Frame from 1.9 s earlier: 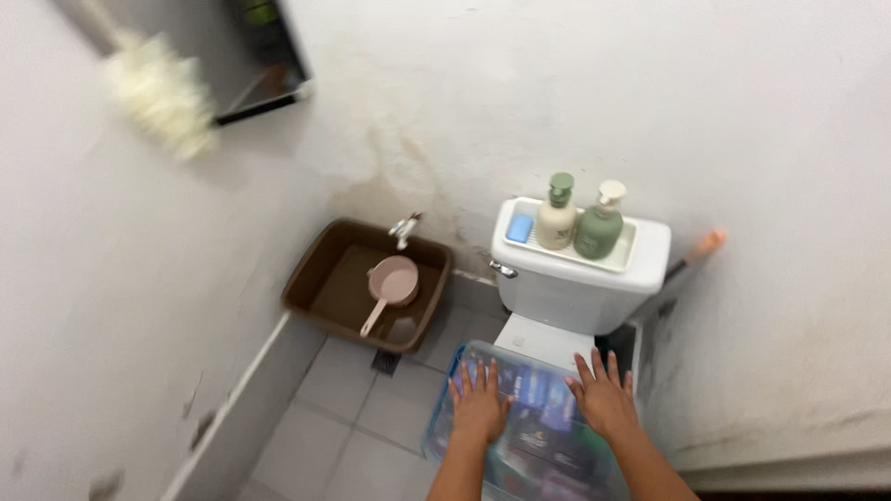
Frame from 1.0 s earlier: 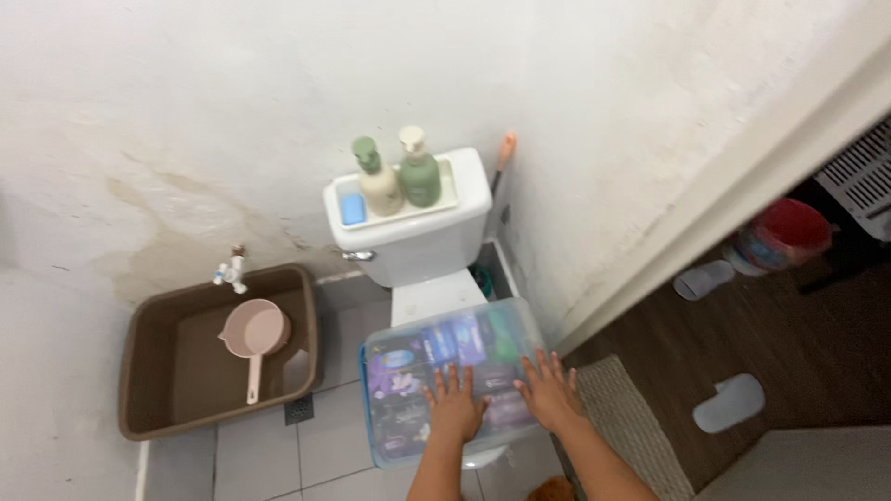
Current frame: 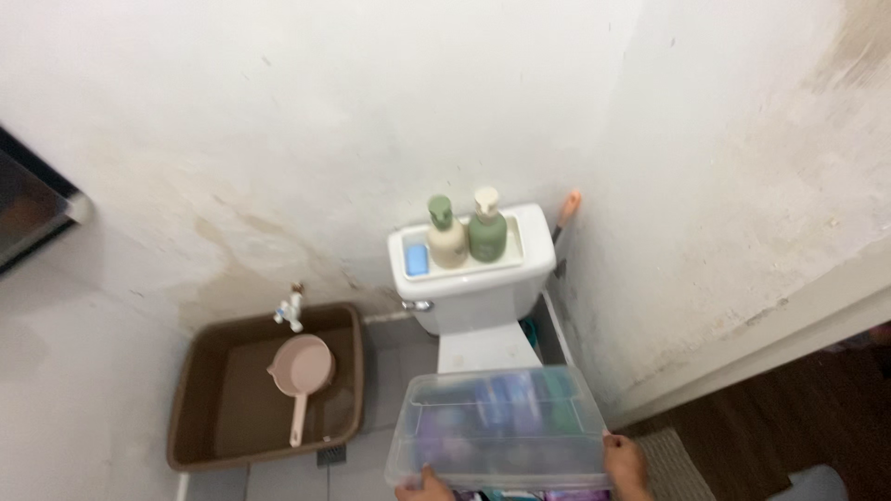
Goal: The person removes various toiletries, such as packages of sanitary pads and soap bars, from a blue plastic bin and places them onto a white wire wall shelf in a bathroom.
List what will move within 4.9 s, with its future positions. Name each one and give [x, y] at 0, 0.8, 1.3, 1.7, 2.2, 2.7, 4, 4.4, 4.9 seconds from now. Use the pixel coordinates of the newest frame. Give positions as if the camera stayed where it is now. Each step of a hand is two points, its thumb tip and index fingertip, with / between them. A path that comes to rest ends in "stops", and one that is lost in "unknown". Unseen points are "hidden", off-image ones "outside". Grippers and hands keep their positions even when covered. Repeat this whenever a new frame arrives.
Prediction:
clear plastic bin lid: [498, 429] [450, 118] [453, 159] [447, 143] [440, 145] [446, 151] stops
right hand: [602, 424]/[612, 428] [648, 53]/[628, 70] [578, 110]/[575, 119] [572, 104]/[567, 115] [545, 123]/[560, 114] [544, 151]/[558, 139] [776, 193]/[853, 162] [860, 258]/outside outside

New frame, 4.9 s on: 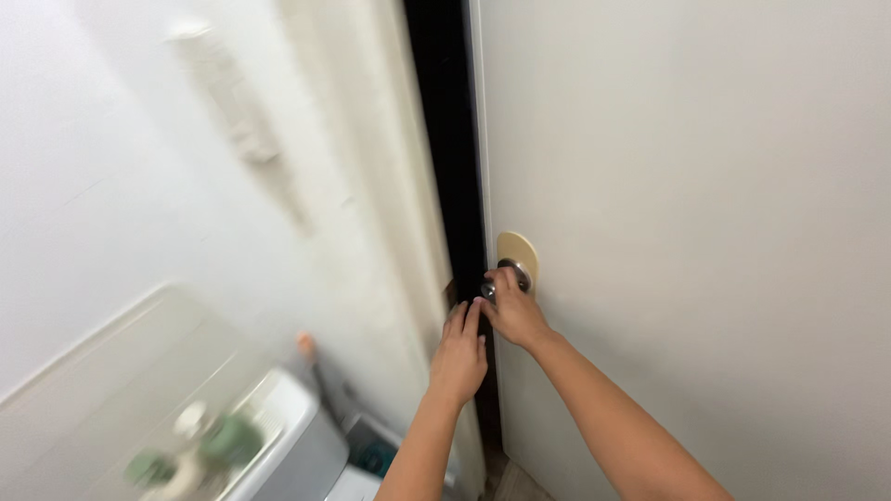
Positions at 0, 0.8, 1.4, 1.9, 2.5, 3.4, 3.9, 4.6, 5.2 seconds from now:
off-white door with metal knob: [689, 264] [675, 335] [437, 456] [437, 456] [437, 456] [437, 456] [437, 456] hidden hidden
left hand: [479, 341]/[473, 302] [429, 429]/[427, 385] outside outside outside outside outside outside unknown
right hand: [481, 302]/[491, 274] [471, 356]/[464, 331] outside outside outside outside outside outside unknown

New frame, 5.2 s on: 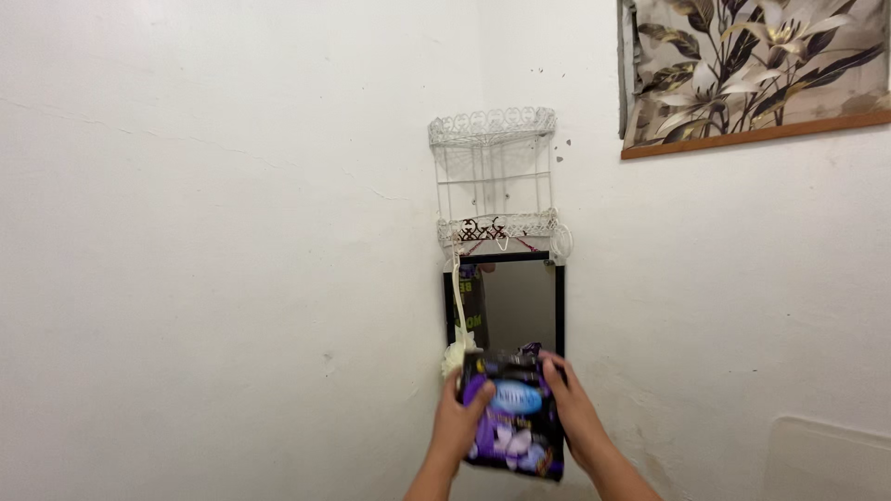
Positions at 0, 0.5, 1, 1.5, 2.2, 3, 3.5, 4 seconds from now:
black and purple Charmee pad pack: [512, 415] [484, 328] [503, 259] [496, 155] [496, 76] [488, 114] stops
left hand: [491, 386]/[463, 372] [453, 300]/[451, 309] [497, 269]/[449, 235] [477, 163]/[455, 139] [474, 72]/[469, 77] [474, 93]/[474, 102] [489, 97]/[482, 106] [478, 83]/[473, 88]
right hand: [551, 365]/[539, 362] [502, 303]/[522, 290] [523, 234]/[546, 218] [494, 166]/[526, 131] [503, 73]/[512, 63] [498, 102]/[503, 98] [507, 96]/[514, 101] [509, 74]/[516, 83]

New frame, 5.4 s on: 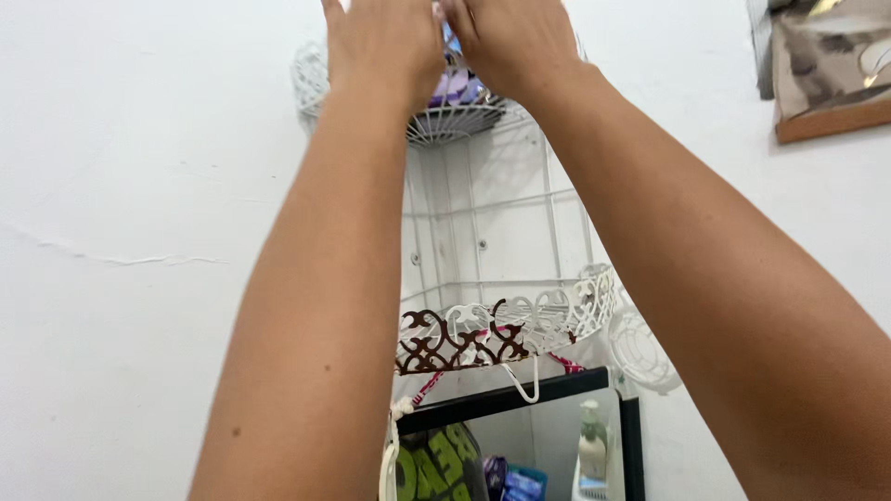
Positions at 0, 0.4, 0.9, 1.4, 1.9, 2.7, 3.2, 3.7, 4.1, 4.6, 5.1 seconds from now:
black and purple Charmee pad pack: [452, 77] [452, 77] [452, 77] [452, 77] [452, 77] [452, 77] [452, 77] [452, 77] [443, 79] [427, 68] [416, 66]
left hand: [434, 25]/outside [429, 86]/[407, 21] [531, 236]/[524, 169] outside unknown
right hand: [459, 9]/[464, 5] [496, 72]/[496, 13] [570, 207]/[565, 145] outside unknown

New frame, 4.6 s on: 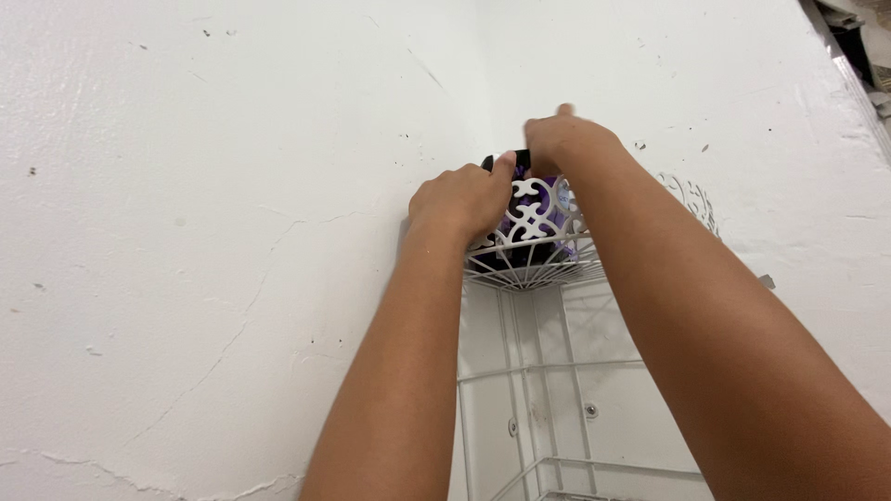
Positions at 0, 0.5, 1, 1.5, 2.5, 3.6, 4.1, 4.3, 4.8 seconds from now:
left hand: [503, 158]/[485, 204] [497, 157]/[489, 181] [552, 234]/[543, 197] unknown
right hand: [532, 177]/[536, 153] [544, 142]/[537, 128] [558, 167]/[541, 161] unknown

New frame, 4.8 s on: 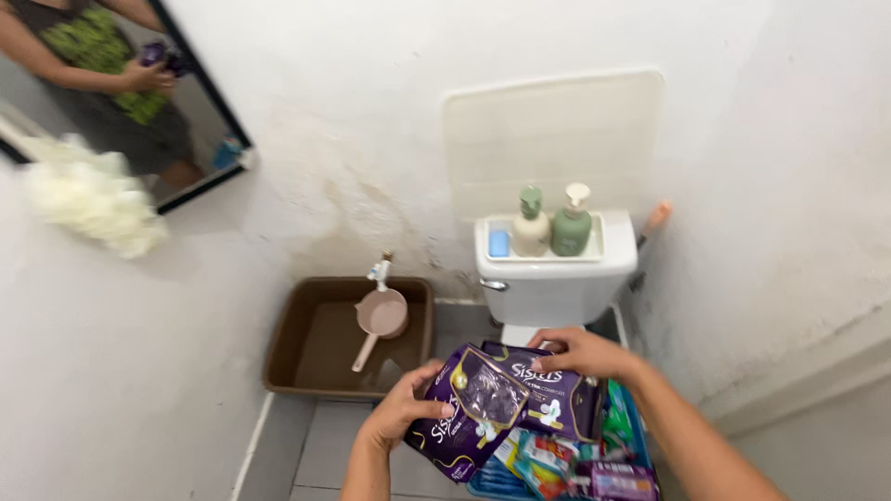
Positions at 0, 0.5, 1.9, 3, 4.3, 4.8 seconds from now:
purple Sisters pad pack: [466, 413] [376, 400] outside hidden outside outside
purple Sisters pad pack: [550, 392] [419, 324] outside hidden outside outside
left hand: [446, 412]/[459, 372] [351, 395]/[359, 362] outside unknown
right hand: [535, 368]/[527, 356] [468, 298]/[468, 265] unknown

